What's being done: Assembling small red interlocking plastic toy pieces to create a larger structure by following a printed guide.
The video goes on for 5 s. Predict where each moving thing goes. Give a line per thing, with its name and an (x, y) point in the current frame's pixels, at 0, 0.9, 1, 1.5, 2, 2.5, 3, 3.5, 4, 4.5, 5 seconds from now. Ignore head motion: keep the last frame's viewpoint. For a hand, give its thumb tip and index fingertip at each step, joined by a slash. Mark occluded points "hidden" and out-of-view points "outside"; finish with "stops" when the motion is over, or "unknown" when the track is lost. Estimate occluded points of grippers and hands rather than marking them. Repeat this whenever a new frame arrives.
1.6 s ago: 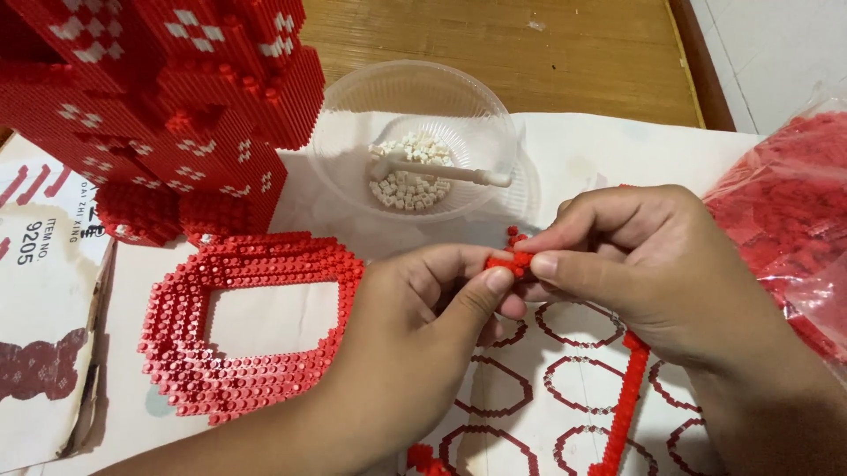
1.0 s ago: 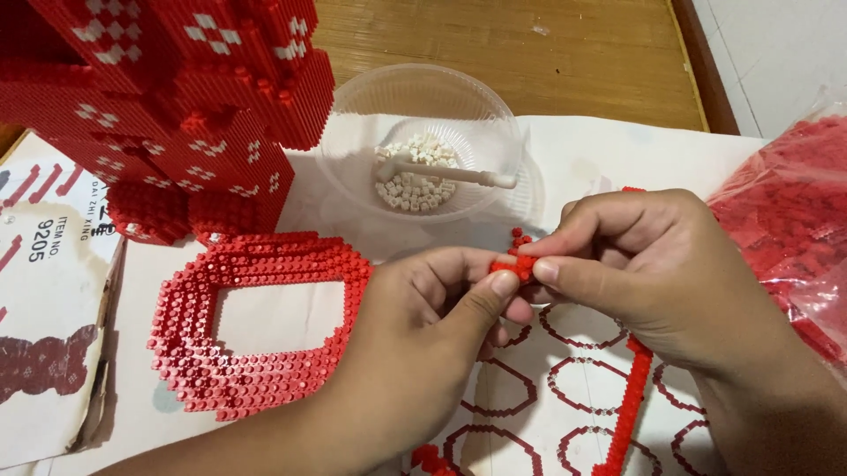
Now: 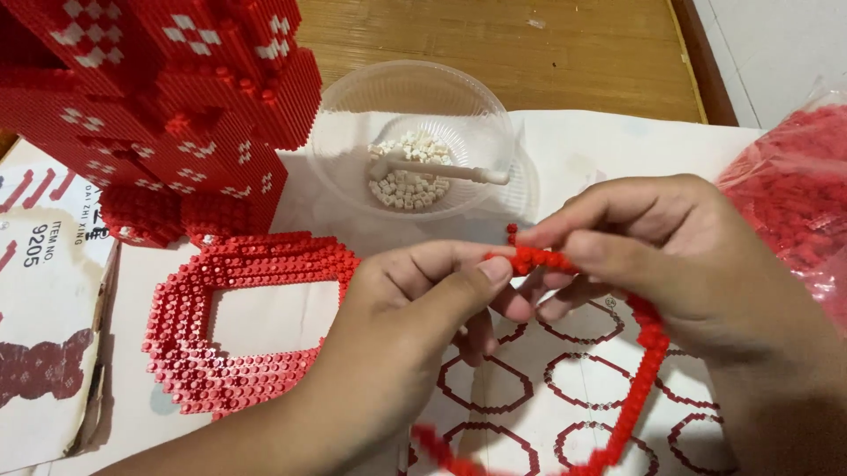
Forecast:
curved open frame of red blocks: (637, 395) (695, 396) (689, 397) (683, 413) (669, 418) (692, 367) (682, 344) (657, 336) stops
left hand: (501, 264)/(535, 265) (509, 272)/(531, 300) (506, 277)/(526, 309) (494, 308)/(511, 343) (496, 317)/(505, 349) (513, 287)/(527, 287) (428, 311)/(425, 329) (390, 359)/(400, 350) (412, 363)/(384, 350) (412, 365)/(397, 347) (415, 358)/(404, 332)
right hand: (561, 246)/(521, 246) (559, 273)/(576, 291) (557, 276)/(565, 289) (543, 307)/(557, 321) (536, 310)/(555, 326) (591, 271)/(574, 274) (570, 288)/(569, 293) (570, 291)/(560, 275) (661, 159)/(659, 161) (627, 185)/(635, 178) (573, 268)/(562, 238)

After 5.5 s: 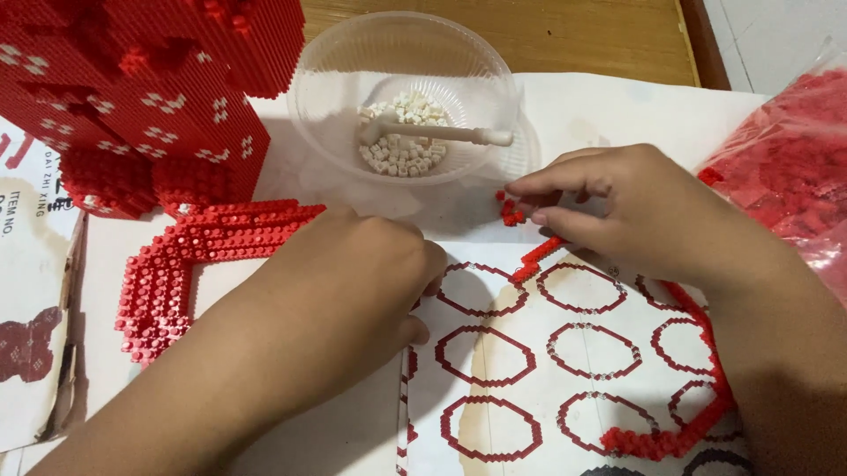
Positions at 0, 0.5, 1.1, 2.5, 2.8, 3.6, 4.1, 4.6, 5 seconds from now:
curved open frame of red blocks: (682, 296) (682, 296) (682, 296) (682, 296) (682, 296) (682, 296) (682, 296) (682, 296) (660, 307)
right hand: (539, 216)/(507, 193) (549, 218)/(501, 193) (555, 210)/(514, 187) (527, 226)/(499, 197) (515, 236)/(498, 189) (544, 221)/(532, 221) (572, 223)/(527, 235) (574, 245)/(552, 221) (541, 260)/(529, 255)

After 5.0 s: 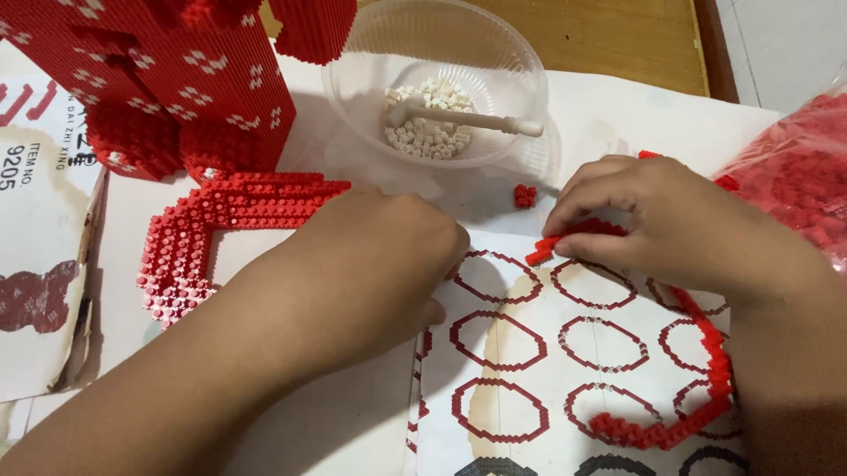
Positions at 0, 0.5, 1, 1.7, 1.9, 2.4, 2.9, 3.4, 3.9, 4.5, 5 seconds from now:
curved open frame of red blocks: (684, 299) (696, 297) (663, 308) (665, 310) (661, 308) (659, 293) (676, 300) (680, 304) (666, 302) (688, 311) outside
left hand: (415, 309)/(409, 286) (407, 298)/(409, 298) (421, 298)/(416, 291) (432, 312)/(415, 285) (431, 312)/(416, 282) (427, 312)/(408, 290) (434, 316)/(412, 286) (428, 310)/(406, 291) (556, 295)/(543, 309) (551, 340)/(527, 336) (547, 236)/(546, 219)
right hand: (560, 251)/(548, 246) (568, 236)/(557, 228) (550, 265)/(544, 258) (548, 268)/(542, 260) (553, 265)/(537, 255) (574, 247)/(556, 235) (565, 253)/(545, 244) (562, 252)/(546, 240) (564, 263)/(549, 251) (543, 202)/(528, 188) (716, 111)/(702, 110)

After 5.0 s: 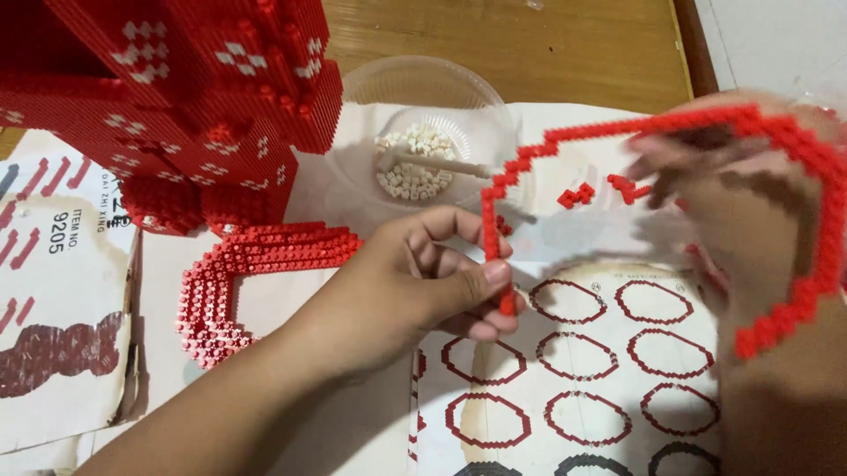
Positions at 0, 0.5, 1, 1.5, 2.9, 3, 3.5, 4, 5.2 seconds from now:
curved open frame of red blocks: (648, 124) (572, 39) (563, 43) (556, 52) (567, 42) (556, 50) (563, 54) (570, 60) (455, 179)
small red block: (501, 230) (497, 238) (492, 250) (493, 255) (496, 249) (492, 252) stops
left hand: (502, 279)/(504, 261) (470, 224)/(460, 217) (477, 224)/(464, 213) (477, 222)/(467, 210) (478, 225)/(464, 205) (478, 226)/(465, 207) (477, 230)/(473, 209) (475, 233)/(475, 211) (474, 225)/(475, 209)

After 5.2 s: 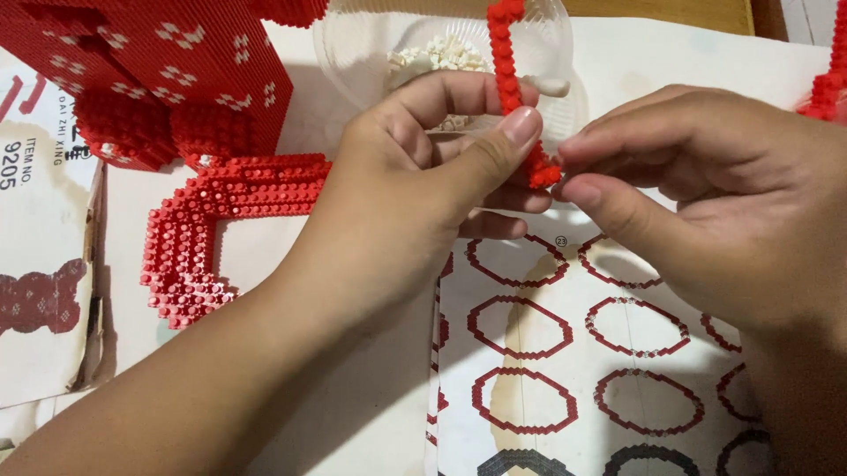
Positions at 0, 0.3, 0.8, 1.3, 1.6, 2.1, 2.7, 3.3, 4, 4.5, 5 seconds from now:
curved open frame of red blocks: (506, 59) (514, 64) (469, 16) outside outside (458, 8) (473, 33) (473, 8) outside outside outside
small red block: (548, 175) (550, 184) (534, 151) (537, 152) (545, 159) (536, 148) (548, 158) (551, 159) stops
small red block: hidden hidden (627, 134) (633, 133) (637, 147) (569, 202) (580, 172) (578, 170) (569, 175) stops
left hand: (532, 125)/(528, 113) (537, 132)/(536, 117) (507, 97)/(501, 95) (508, 99)/(503, 94) (514, 107)/(512, 102) (502, 95)/(497, 101) (516, 110)/(506, 101) (517, 108)/(515, 96) (520, 111)/(516, 91) (524, 118)/(518, 98) (525, 119)/(520, 97)
right hand: (562, 184)/(577, 141) (554, 188)/(569, 154) (645, 173)/(647, 167) (638, 147)/(632, 125) (638, 168)/(639, 161) (577, 215)/(561, 184) (595, 182)/(599, 146) (584, 177)/(605, 146) (575, 189)/(596, 154) (572, 188)/(594, 156) (572, 187)/(593, 161)

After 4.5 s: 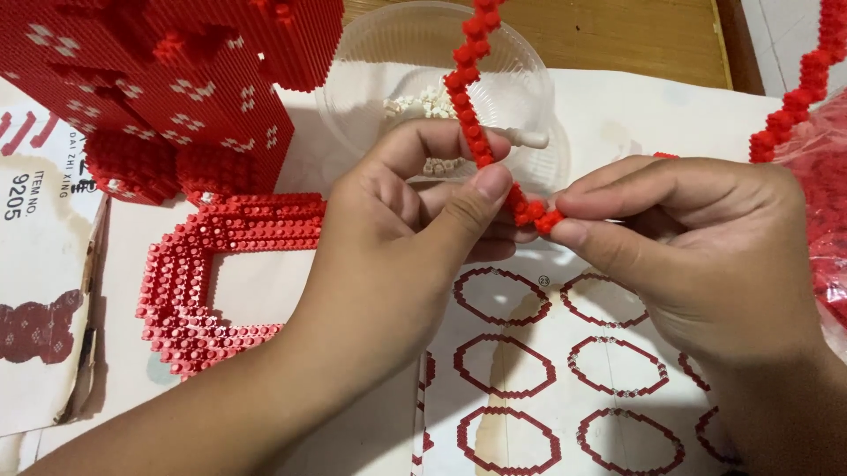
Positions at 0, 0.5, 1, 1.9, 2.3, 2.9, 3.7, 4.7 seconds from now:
curved open frame of red blocks: (470, 50) (471, 51) (481, 49) (482, 49) (475, 46) (475, 45) (482, 65) (428, 45)
small red block: (533, 210) (535, 211) (534, 221) (531, 225) (527, 216) (535, 220) (534, 215) (505, 192)
small red block: (548, 221) (547, 224) (547, 230) (543, 231) (539, 226) (550, 225) (547, 216) (519, 194)
left hand: (502, 175)/(499, 155) (503, 177)/(501, 155) (509, 187)/(505, 164) (509, 190)/(511, 169) (503, 181)/(502, 159) (510, 186)/(506, 161) (521, 200)/(515, 162) (480, 169)/(470, 147)
right hand: (551, 234)/(570, 206) (551, 234)/(569, 211) (547, 236)/(566, 217) (548, 236)/(563, 222) (552, 234)/(561, 209) (560, 227)/(566, 225) (552, 223)/(562, 220) (643, 181)/(631, 169)

